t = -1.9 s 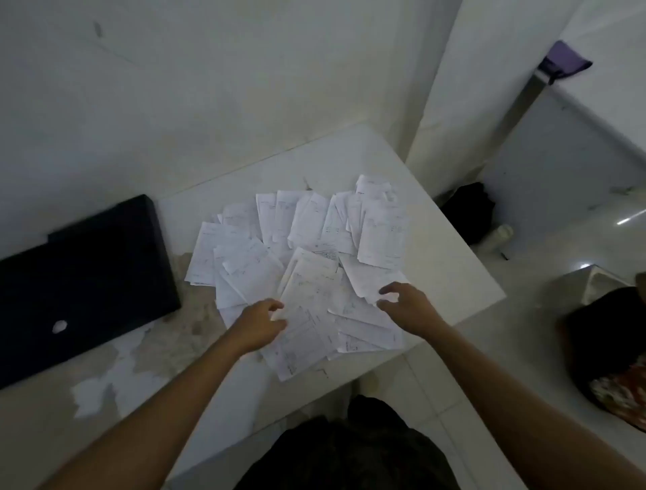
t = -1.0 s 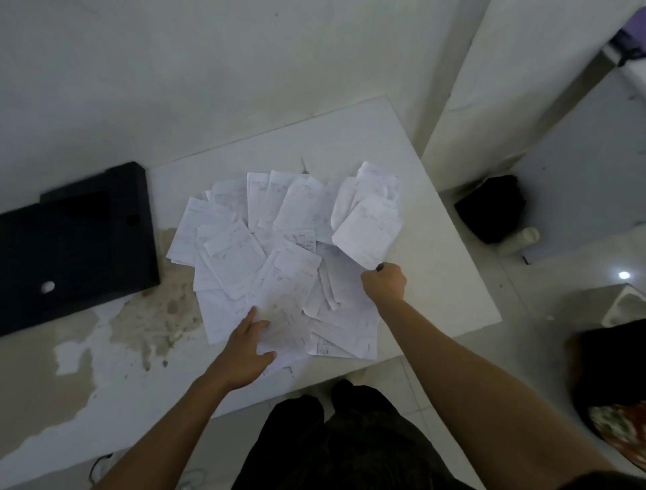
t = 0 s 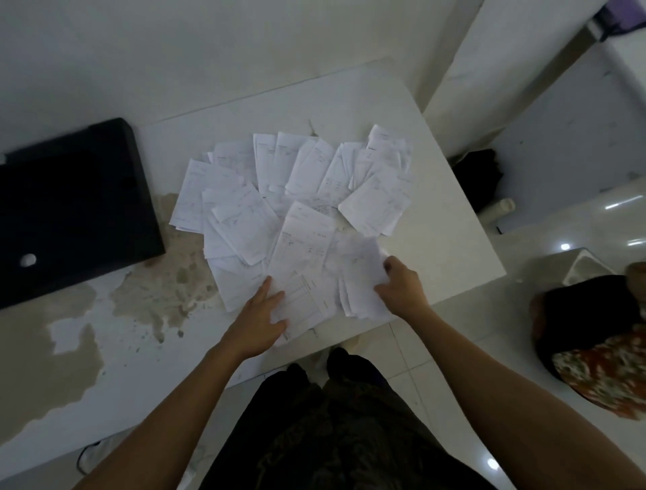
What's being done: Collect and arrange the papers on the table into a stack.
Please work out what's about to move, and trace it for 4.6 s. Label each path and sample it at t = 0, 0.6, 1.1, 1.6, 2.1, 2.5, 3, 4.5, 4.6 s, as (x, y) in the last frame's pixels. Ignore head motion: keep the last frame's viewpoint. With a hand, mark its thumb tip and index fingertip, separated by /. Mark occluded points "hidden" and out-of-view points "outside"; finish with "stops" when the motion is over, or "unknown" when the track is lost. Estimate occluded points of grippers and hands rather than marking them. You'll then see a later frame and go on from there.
stack of white paper receipts: (328, 280) (315, 283) (301, 284) (284, 278) (265, 255) (260, 267) (258, 290) (249, 279) (244, 268)
left hand: (290, 319)/(281, 290) (269, 310)/(264, 279) (276, 302)/(271, 279) (268, 283)/(275, 275) (245, 270)/(251, 253) (253, 277)/(258, 253) (241, 292)/(242, 279) (234, 270)/(243, 259) (228, 266)/(234, 252)
right hand: (381, 284)/(383, 274) (349, 307)/(357, 307) (305, 302)/(316, 292) (290, 295)/(295, 273) (301, 269)/(290, 267) (275, 268)/(273, 244) (271, 293)/(272, 277) (255, 272)/(261, 257) (254, 271)/(263, 252)

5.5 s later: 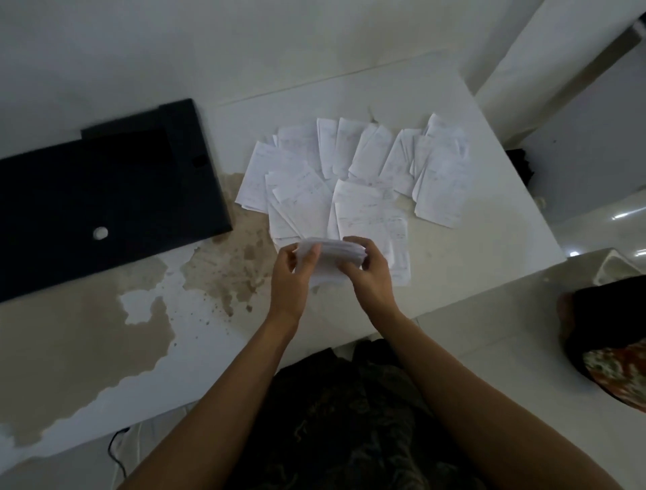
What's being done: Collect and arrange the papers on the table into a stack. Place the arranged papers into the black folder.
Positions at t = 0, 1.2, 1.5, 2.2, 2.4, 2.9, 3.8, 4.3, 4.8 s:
stack of white paper receipts: (331, 259) (338, 259) (339, 257) (371, 257) (367, 258) (396, 259) (305, 230) (298, 233) (349, 222)
left hand: (315, 243)/(308, 243) (327, 219)/(318, 226) (333, 238)/(335, 235) (293, 272)/(298, 276) (291, 272)/(296, 277) (311, 262)/(315, 267) (254, 241)/(255, 247) (247, 251)/(248, 250) (287, 217)/(285, 220)
right hand: (340, 259)/(342, 244) (353, 253)/(350, 246) (345, 233)/(352, 225) (375, 257)/(389, 244) (374, 252)/(400, 233) (398, 256)/(397, 251) (313, 215)/(317, 204) (306, 213)/(317, 191) (357, 213)/(354, 202)

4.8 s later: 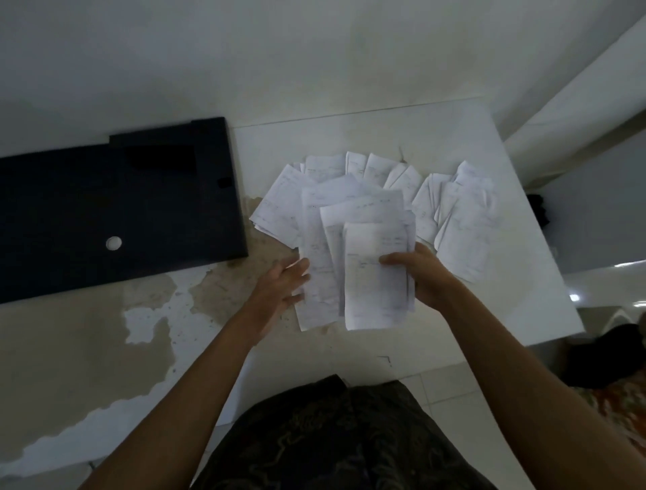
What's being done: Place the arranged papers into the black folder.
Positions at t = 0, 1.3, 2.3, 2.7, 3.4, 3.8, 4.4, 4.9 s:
stack of white paper receipts: (371, 271) (455, 284) (411, 263) (418, 261) (408, 267) (416, 270) (418, 276) (404, 261)
left hand: (310, 261)/(305, 259) (451, 258)/(430, 243) (401, 265)/(387, 258) (404, 240)/(384, 245) (387, 247)/(374, 243) (371, 261)/(378, 254) (402, 262)/(391, 253) (397, 256)/(383, 245)
right hand: (380, 262)/(377, 248) (484, 220)/(459, 221) (424, 298)/(417, 243) (425, 261)/(424, 244) (415, 285)/(409, 262) (422, 273)/(417, 256) (428, 261)/(415, 246) (423, 258)/(412, 249)

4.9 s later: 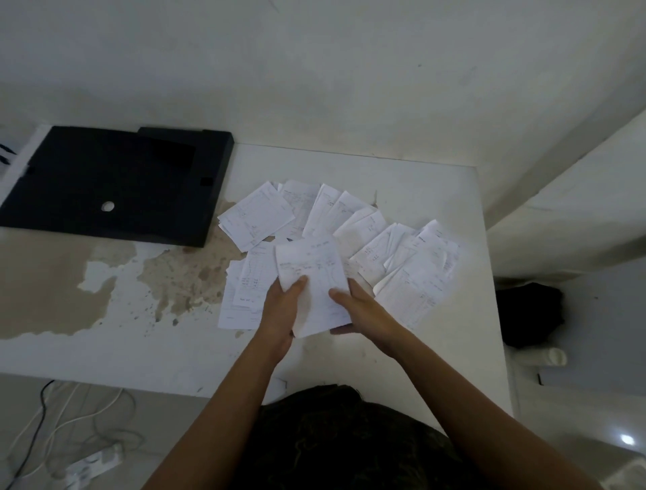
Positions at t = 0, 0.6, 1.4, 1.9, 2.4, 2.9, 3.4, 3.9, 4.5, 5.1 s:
stack of white paper receipts: (314, 286) (401, 296) (406, 292) (410, 286) (345, 287) (264, 321) (252, 274) (286, 260) (288, 256) (312, 247)
left hand: (305, 278)/(302, 267) (331, 304)/(333, 303) (323, 309)/(327, 311) (304, 310)/(310, 314) (327, 268)/(338, 263) (277, 304)/(293, 283) (248, 251)/(268, 235) (272, 238)/(276, 231) (275, 221)/(277, 223) (273, 226)/(290, 232)
right hand: (329, 287)/(330, 279) (411, 296)/(424, 288) (419, 285)/(424, 276) (427, 276)/(444, 262) (354, 280)/(365, 250) (348, 212)/(331, 219) (366, 176)/(360, 177) (370, 204)/(368, 201) (296, 246)/(298, 237) (338, 232)/(333, 228)

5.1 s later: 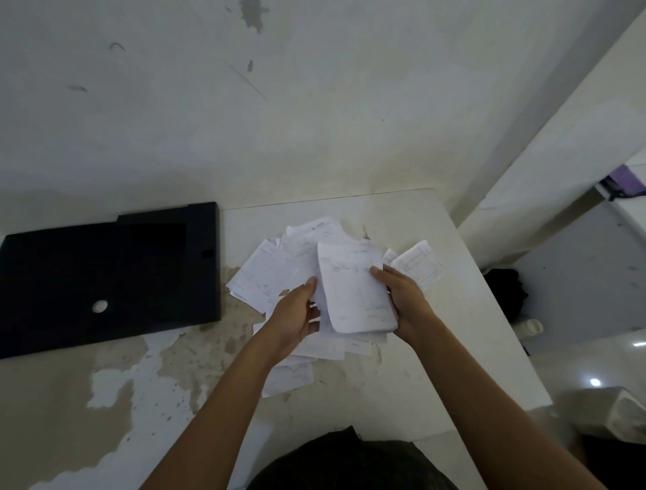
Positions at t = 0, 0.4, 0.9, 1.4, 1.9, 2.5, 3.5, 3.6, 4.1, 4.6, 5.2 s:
stack of white paper receipts: (353, 289) (355, 293) (348, 352) (347, 344) (348, 350) (353, 350) (348, 352) (350, 349) (354, 358) (362, 345) (320, 343)
left hand: (314, 279)/(331, 281) (323, 276)/(318, 259) (337, 356)/(332, 332) (340, 348)/(332, 323) (330, 320)/(336, 319) (321, 318)/(336, 323) (322, 321)/(325, 311) (322, 321)/(321, 308) (317, 328)/(335, 329) (271, 339)/(291, 341) (266, 370)/(262, 361)
right hand: (371, 270)/(365, 267) (359, 286)/(361, 274) (363, 363)/(362, 341) (359, 351)/(361, 332) (359, 326)/(358, 329) (388, 329)/(365, 326) (361, 362)/(364, 340) (367, 353)/(364, 336) (367, 360)/(366, 347) (375, 345)/(371, 342) (325, 338)/(326, 321)

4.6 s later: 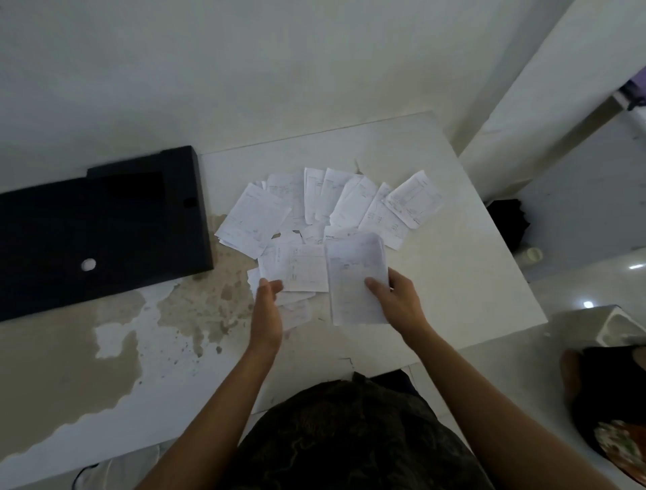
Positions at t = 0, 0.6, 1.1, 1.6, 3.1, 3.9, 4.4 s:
stack of white paper receipts: (356, 280) (316, 283) (302, 275) (300, 279) (290, 288) (277, 312) (270, 316)
left hand: (263, 282)/(285, 283) (262, 312)/(259, 304) (253, 313)/(253, 301) (252, 311)/(252, 300) (277, 292)/(275, 288) (258, 300)/(255, 298) (253, 307)/(250, 305)
right hand: (370, 279)/(366, 277) (321, 278)/(321, 261) (306, 264)/(316, 253) (308, 269)/(316, 251) (286, 285)/(280, 239) (318, 294)/(348, 256) (323, 283)/(341, 259)

